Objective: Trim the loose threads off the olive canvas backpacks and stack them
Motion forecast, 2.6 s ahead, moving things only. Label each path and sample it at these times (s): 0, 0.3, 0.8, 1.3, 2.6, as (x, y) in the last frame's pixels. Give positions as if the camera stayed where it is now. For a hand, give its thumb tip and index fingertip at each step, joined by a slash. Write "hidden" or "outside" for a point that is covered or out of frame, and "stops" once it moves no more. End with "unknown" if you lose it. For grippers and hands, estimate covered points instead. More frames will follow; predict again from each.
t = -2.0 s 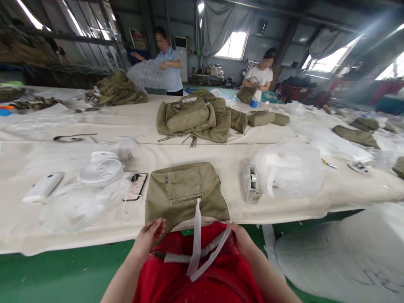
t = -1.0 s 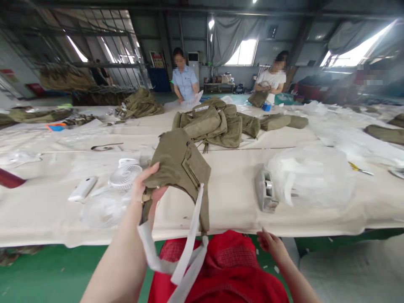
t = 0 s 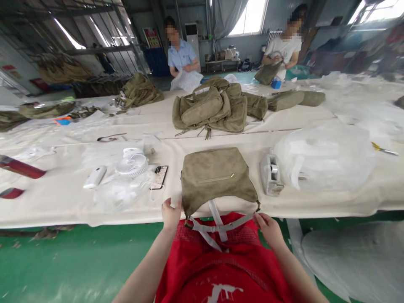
olive canvas bag with wrapped strap: (217, 177) (218, 177) (218, 166) stops
left hand: (180, 199)/(173, 198) (192, 210)/(189, 210) (183, 182)/(180, 178) (202, 219)/(206, 227) (212, 253)/(215, 252)
right hand: (255, 215)/(252, 218) (233, 219)/(232, 217) (237, 219)/(234, 211) (236, 217)/(234, 212) (232, 218)/(233, 213)

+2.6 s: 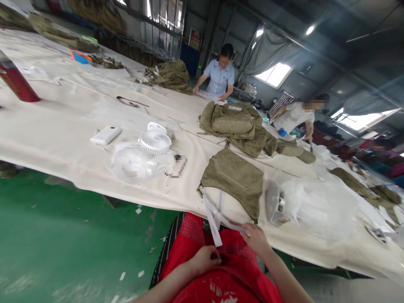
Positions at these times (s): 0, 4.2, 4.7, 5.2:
yellow-handled scissors: hidden (340, 240) (244, 207) (237, 217)
right hand: (243, 232)/(242, 227) (364, 224)/(359, 222) (261, 219)/(258, 221) unknown

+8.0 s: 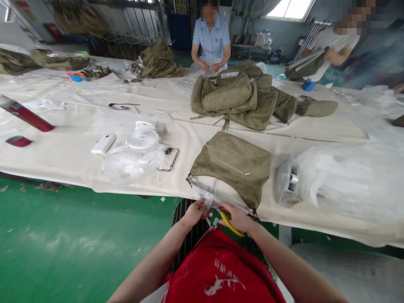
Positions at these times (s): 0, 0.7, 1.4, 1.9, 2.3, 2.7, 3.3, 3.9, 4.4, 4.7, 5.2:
yellow-handled scissors: (225, 218) (230, 210) (228, 208) (227, 206) (227, 207) (219, 215) (211, 219) (207, 222) (204, 223) stops
small white foam wrap piece: hidden hidden hidden (207, 218) (210, 216) (189, 226) (200, 234) (201, 237) (199, 238) (201, 249) hidden
left hand: (209, 208)/(209, 206) (207, 208)/(208, 208) (208, 209)/(208, 209) (209, 221)/(206, 223) (211, 222)/(215, 221) (191, 228)/(194, 230) (200, 238)/(204, 242) (201, 242)/(207, 243) (199, 243)/(206, 246) (200, 252)/(207, 252) (184, 245)/(189, 244)
right hand: (220, 224)/(218, 211) (224, 212)/(224, 217) unknown

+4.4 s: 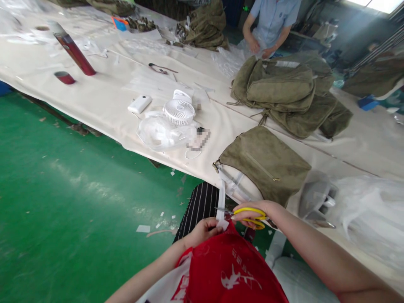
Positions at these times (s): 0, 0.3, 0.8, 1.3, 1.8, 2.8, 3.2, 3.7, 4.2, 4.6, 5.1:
yellow-handled scissors: (240, 215) (240, 213) (239, 213) (239, 214) (238, 216) (273, 225) (361, 262) (344, 238) (331, 221) stops
small white foam wrap piece: (223, 225) (225, 236) hidden hidden hidden (215, 213) (227, 185) (235, 196) (236, 197) (242, 200) (212, 175)
left hand: (224, 230)/(227, 233) (225, 239)/(230, 240) (206, 225)/(209, 225) (219, 218)/(217, 225) (218, 218)/(216, 224) (216, 213)/(212, 216) (230, 190)/(222, 189) (241, 201)/(231, 203) (239, 199)/(234, 201) (243, 205)/(246, 204) (211, 173)/(211, 177)
right hand: (235, 220)/(241, 225) (235, 220)/(239, 225) (235, 220)/(237, 225) (234, 220)/(238, 225) (233, 222)/(236, 227) (267, 222)/(261, 227) (357, 251)/(353, 257) unknown

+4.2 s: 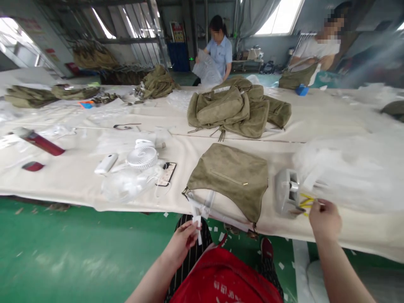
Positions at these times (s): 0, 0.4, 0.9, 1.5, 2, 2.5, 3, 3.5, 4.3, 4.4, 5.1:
olive canvas bag with wrapped strap: (230, 177) (230, 177) (230, 177) (230, 177) (231, 180) (231, 187) (231, 193) stops
small white foam wrap piece: (197, 221) (203, 222) (173, 208) (121, 198) (196, 189) (203, 190) (206, 200) (236, 207) (243, 204) (243, 205) (241, 202)
left hand: (198, 223)/(198, 226) (202, 227)/(208, 225) (170, 207)/(174, 210) (128, 194)/(131, 196) (195, 191)/(195, 192) (202, 192)/(202, 192) (205, 202)/(204, 204) (237, 208)/(237, 208) (243, 204)/(245, 208) (243, 204)/(245, 208) (241, 205)/(243, 204)
right hand: (311, 200)/(312, 200) (209, 233)/(207, 230) (191, 218)/(188, 209) (228, 218)/(227, 207) (234, 257)/(233, 259) (255, 203)/(256, 203) (252, 203)/(251, 204) (247, 202)/(245, 205) (249, 210)/(245, 209) (249, 207)/(246, 210) (248, 201)/(246, 205)

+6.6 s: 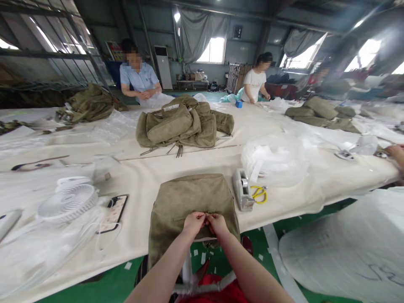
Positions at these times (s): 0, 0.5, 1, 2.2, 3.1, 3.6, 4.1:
right hand: (206, 213)/(208, 223) (252, 197)/(251, 198) (251, 204)/(253, 208) (207, 221)/(209, 225) (206, 223)/(206, 223) (205, 218)/(208, 223) (203, 217)/(207, 227)

